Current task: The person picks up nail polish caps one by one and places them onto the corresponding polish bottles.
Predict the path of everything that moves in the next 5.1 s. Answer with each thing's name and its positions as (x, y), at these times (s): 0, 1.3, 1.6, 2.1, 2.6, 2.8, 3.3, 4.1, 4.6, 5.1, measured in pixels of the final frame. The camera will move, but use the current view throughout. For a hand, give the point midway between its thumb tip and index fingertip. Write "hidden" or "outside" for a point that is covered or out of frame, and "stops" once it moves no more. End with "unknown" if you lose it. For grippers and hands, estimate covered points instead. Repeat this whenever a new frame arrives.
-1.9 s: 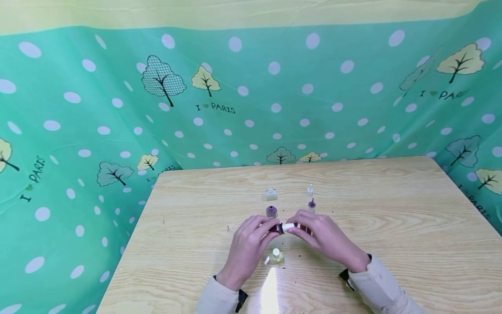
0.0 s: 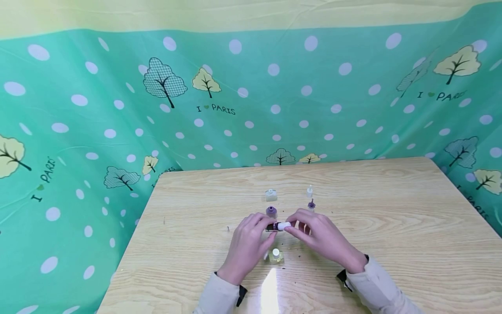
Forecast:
white cap of maroon polish: (284, 226) (275, 228) stops
left hand: (274, 229) (269, 234) (268, 235) (265, 235) (259, 228) (258, 225) (260, 219) (267, 215) stops
right hand: (284, 231) (294, 229) (297, 227) (303, 223) (311, 218) (313, 217) (313, 215) (309, 213) stops

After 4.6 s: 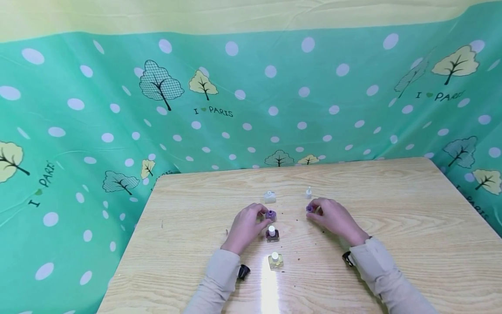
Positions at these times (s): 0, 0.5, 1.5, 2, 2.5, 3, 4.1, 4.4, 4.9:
purple nail polish bottle: (270, 215) (268, 215) (259, 213) (261, 213) (264, 216) (267, 217) (273, 219) stops
white brush cap of purple polish: (310, 211) (312, 211) (310, 208) (305, 211) (298, 216) (294, 217) (289, 219) stops
right hand: (306, 215) (308, 215) (308, 214) (301, 214) (294, 218) (290, 220) (284, 221) stops

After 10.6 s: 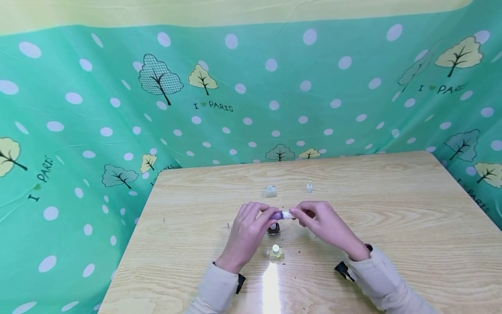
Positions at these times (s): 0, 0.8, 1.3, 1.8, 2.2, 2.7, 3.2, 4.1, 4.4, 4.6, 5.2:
purple nail polish bottle: (275, 215) (275, 213) (273, 209) (269, 208) (267, 207) (267, 209) (265, 210) (269, 211) stops
white brush cap of purple polish: (289, 215) (288, 212) (286, 208) (283, 205) (272, 202) (270, 203) stops
left hand: (275, 218) (275, 216) (274, 213) (271, 210) (265, 210) (265, 212) (261, 211) (261, 212) (258, 209) (258, 206) (260, 199)
right hand: (292, 219) (289, 214) (285, 213) (286, 210) (287, 210) (291, 210) (295, 208) (303, 204) (307, 201) (309, 199) (309, 193)

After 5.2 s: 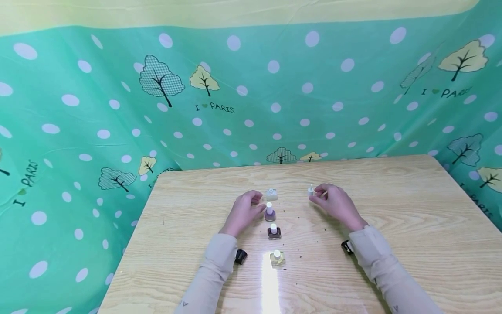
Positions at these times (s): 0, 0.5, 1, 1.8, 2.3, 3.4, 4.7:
clear whitish nail polish bottle: (271, 194) (271, 194) (272, 195) (268, 195) (259, 195) (259, 200) (269, 210)
white brush cap of clear polish: (311, 191) (310, 191) (310, 191) (311, 192) (314, 190) (309, 195) (297, 208)
left hand: (262, 202) (264, 197) (267, 196) (263, 195) (256, 196) (257, 200) (269, 210)
right hand: (311, 196) (309, 193) (307, 193) (308, 195) (312, 195) (302, 198) (290, 211)

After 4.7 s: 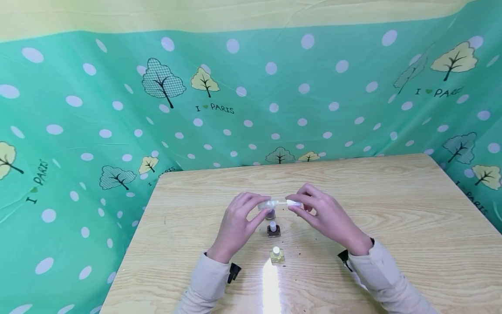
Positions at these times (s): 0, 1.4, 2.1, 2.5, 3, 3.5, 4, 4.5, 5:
left hand: (267, 206) (275, 209) stops

